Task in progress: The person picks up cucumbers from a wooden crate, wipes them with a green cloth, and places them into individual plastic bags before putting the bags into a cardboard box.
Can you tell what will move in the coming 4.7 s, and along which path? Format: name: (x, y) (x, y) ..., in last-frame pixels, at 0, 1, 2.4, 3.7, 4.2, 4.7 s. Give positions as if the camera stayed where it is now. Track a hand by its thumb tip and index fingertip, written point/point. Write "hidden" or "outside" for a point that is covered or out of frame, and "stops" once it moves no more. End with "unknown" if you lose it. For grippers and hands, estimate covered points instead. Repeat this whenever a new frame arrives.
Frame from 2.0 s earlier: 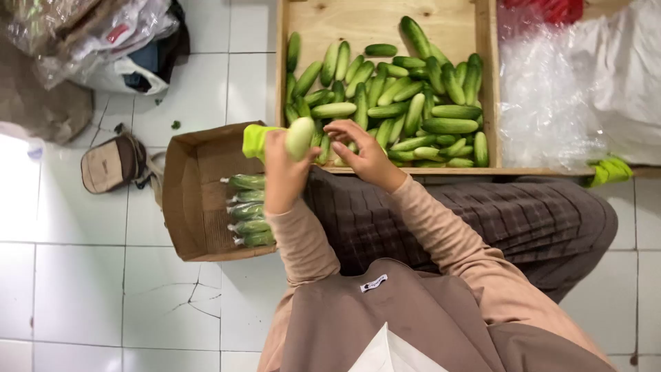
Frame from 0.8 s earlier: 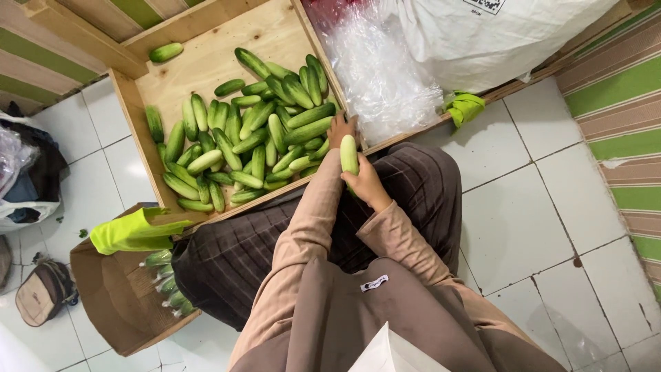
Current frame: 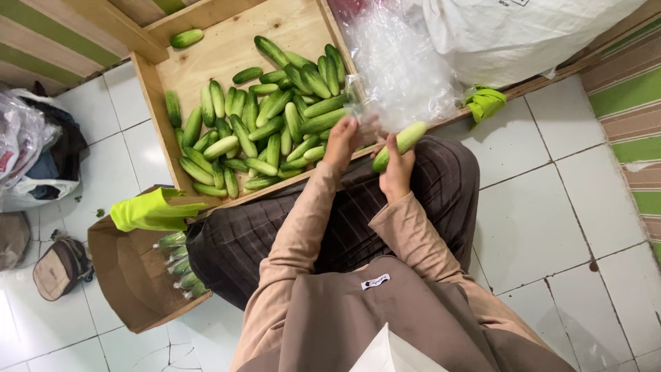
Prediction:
pale green cucumber: (400, 146) (319, 172) (294, 171) (287, 185) (288, 202) hidden
small clear plastic bag: (360, 112) (283, 160) (284, 166) (286, 181) (287, 193) (301, 183)
left hand: (357, 119)/(360, 120) (294, 161)/(292, 160) (299, 170)/(292, 157) (278, 174)/(296, 158) (309, 168)/(298, 152) (321, 189)/(321, 163)
right hand: (390, 132)/(397, 133) (309, 191)/(312, 164) (296, 177)/(295, 159) (276, 170)/(273, 171) (277, 167)/(276, 166) (279, 190)/(281, 183)

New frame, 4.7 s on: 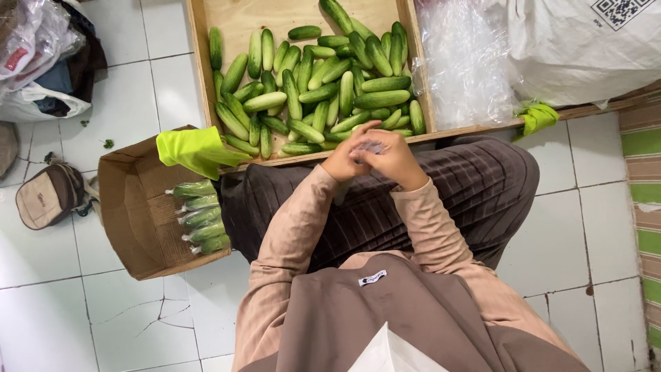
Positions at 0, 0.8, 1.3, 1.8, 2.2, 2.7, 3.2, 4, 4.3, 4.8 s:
pale green cucumber: hidden hidden hidden hidden hidden hidden (374, 170) (391, 141) (384, 128) (388, 124)
small clear plastic bag: (362, 153) (363, 151) (375, 152) (371, 154) (376, 157) (362, 147) (371, 166) (388, 139) (382, 128) (385, 124)
left hand: (373, 164)/(383, 137) (366, 151)/(363, 151) (370, 150)/(362, 160) (375, 154)/(368, 159) (375, 162)/(373, 158) (365, 143)/(363, 141) (353, 127)/(352, 129) (360, 125)/(356, 127) (364, 128)/(359, 128) (369, 131)/(364, 133)
right hand: (347, 154)/(351, 147) (357, 148)/(355, 132) (373, 143)/(379, 144) (376, 155)/(371, 148) (388, 155)/(390, 155) (369, 132)/(364, 133) (352, 134)/(348, 138) (356, 140)/(359, 135) (358, 139)/(362, 141) (364, 137)/(366, 140)

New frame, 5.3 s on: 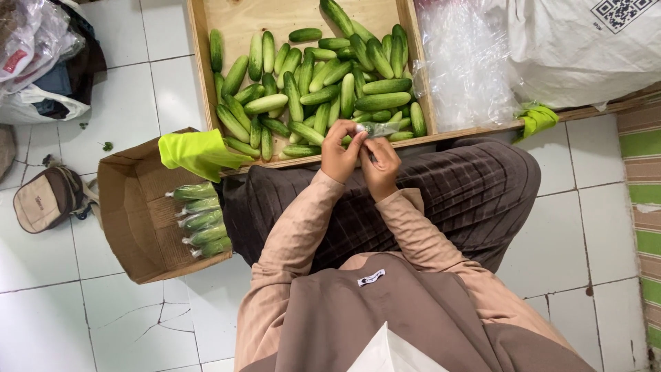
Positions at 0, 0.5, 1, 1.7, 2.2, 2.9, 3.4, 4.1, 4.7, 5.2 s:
pale green cucumber: (379, 129) (375, 134) hidden hidden hidden hidden (374, 176) (385, 171) (372, 176) hidden
small clear plastic bag: (377, 129) (372, 132) (360, 131) (367, 140) (369, 146) (368, 150) (374, 174) (383, 169) (372, 175) (366, 146)
left hand: (364, 131)/(360, 132) (354, 130)/(351, 128) (354, 130)/(351, 127) (372, 144)/(368, 138) (371, 148)/(368, 144) (371, 152)/(370, 149) (363, 140)/(365, 138) (376, 154)/(374, 151) (361, 144)/(358, 139) (366, 143)/(365, 136)
right hand: (360, 141)/(358, 142) (360, 138)/(361, 138) (355, 139)/(356, 136) (373, 138)/(373, 137) (369, 144)/(369, 128) (365, 152)/(370, 147) (362, 147)/(367, 145) (372, 150)/(380, 153) (362, 145)/(365, 148) (369, 143)/(368, 141)

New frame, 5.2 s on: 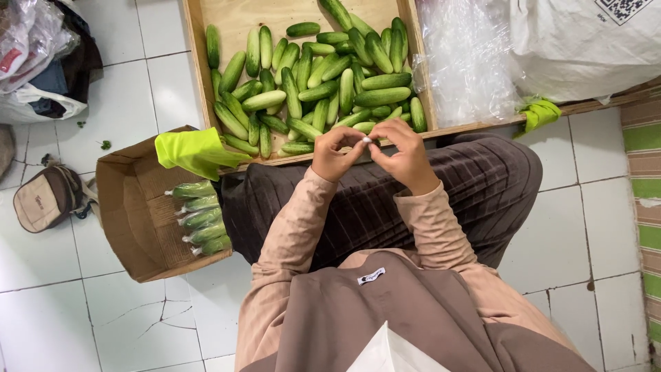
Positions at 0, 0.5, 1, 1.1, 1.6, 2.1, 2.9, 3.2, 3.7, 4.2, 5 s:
pale green cucumber: hidden hidden hidden hidden (350, 168) (355, 170) (361, 168) (358, 170) (360, 168) (350, 166) (192, 208)
small clear plastic bag: (367, 144) (375, 148) (362, 159) (360, 156) (350, 170) (355, 174) (361, 172) (358, 173) (360, 171) (350, 169) (188, 206)
left hand: (366, 140)/(365, 134) (375, 149)/(374, 140) (357, 140)/(355, 137) (359, 141)/(355, 138) (349, 138)/(347, 136) (361, 146)/(359, 144) (366, 149)/(365, 146) (362, 146)/(362, 143) (367, 146)/(366, 137) (355, 146)/(354, 139) (144, 212)/(139, 212)
right hand: (369, 141)/(368, 139) (374, 141)/(380, 145) (360, 141)/(360, 142) (359, 143)/(360, 144) (355, 144)/(348, 144) (359, 142)/(357, 143) (366, 137)/(365, 142) (361, 142)/(362, 145) (371, 130)/(367, 141) (349, 137)/(350, 137) (194, 232)/(165, 200)

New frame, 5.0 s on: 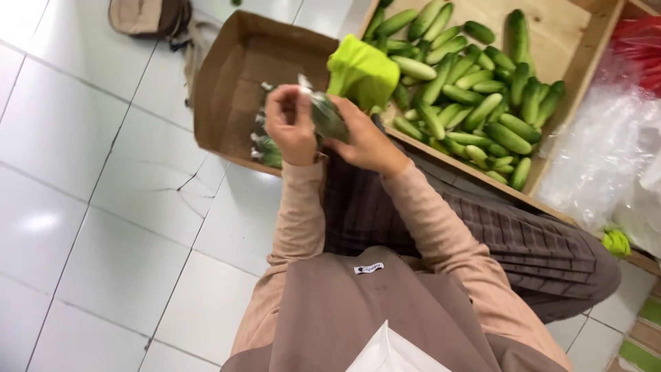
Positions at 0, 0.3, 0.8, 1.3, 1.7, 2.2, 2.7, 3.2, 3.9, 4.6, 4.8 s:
pale green cucumber: (327, 118) (276, 88) (293, 89) (288, 80) (298, 81) stops
small clear plastic bag: (324, 114) (272, 85) (290, 87) (286, 79) (295, 80) stops
lime green cloth: (364, 72) (364, 72) (364, 72) (364, 72) (364, 72) (356, 55) (474, 164) (463, 157) (456, 149) (512, 149) (491, 159)
whitish green cucumber: (413, 67) (413, 67) (413, 67) (413, 67) (413, 67) (413, 67) (413, 67) (413, 67) (412, 64) (520, 127) (502, 146)
left hand: (303, 92)/(298, 89) (266, 111)/(253, 95) (318, 123)/(315, 116) (313, 122)/(311, 117) (303, 120)/(300, 109) (305, 113)/(306, 105) (457, 151)/(461, 122) (460, 150)/(462, 136) (406, 83)/(416, 58) (521, 146)/(502, 124) (496, 149)/(484, 141)
right hand: (320, 141)/(322, 95) (282, 109)/(279, 76) (303, 94)/(302, 85) (297, 88)/(298, 75) (301, 66)/(288, 53) (375, 46)/(383, 42) (483, 132)/(486, 146) (471, 155)/(474, 158) (469, 149)/(468, 150) (521, 160)/(536, 143) (492, 154)/(511, 131)

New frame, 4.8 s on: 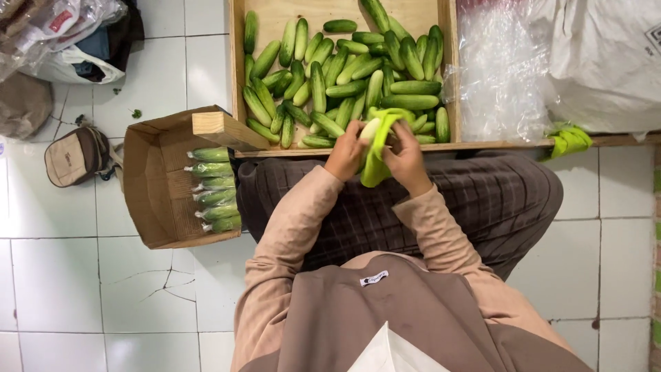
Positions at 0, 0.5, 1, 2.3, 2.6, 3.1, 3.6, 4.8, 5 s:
lime green cloth: (382, 143) (370, 149) (374, 142) (372, 137) (369, 132) (385, 128) (384, 128) (368, 169) (372, 166)
whitish green cucumber: (368, 134) (359, 144) (361, 143) (369, 130) (372, 131) (373, 138) (381, 132) (359, 130) (354, 127)
left hand: (372, 137)/(369, 129) (354, 133)/(359, 141) (349, 127)/(360, 139) (353, 133)/(369, 150) (363, 142)/(368, 137) (356, 133)/(375, 160) (370, 137)/(381, 153) (353, 119)/(366, 109) (348, 119)/(356, 108)
right hand: (375, 141)/(378, 114) (361, 138)/(377, 120) (380, 128)/(371, 133) (383, 125)/(376, 129) (374, 132)/(373, 114) (409, 116)/(390, 127) (410, 122)/(395, 116) (370, 138)/(362, 144) (369, 137)/(361, 150)

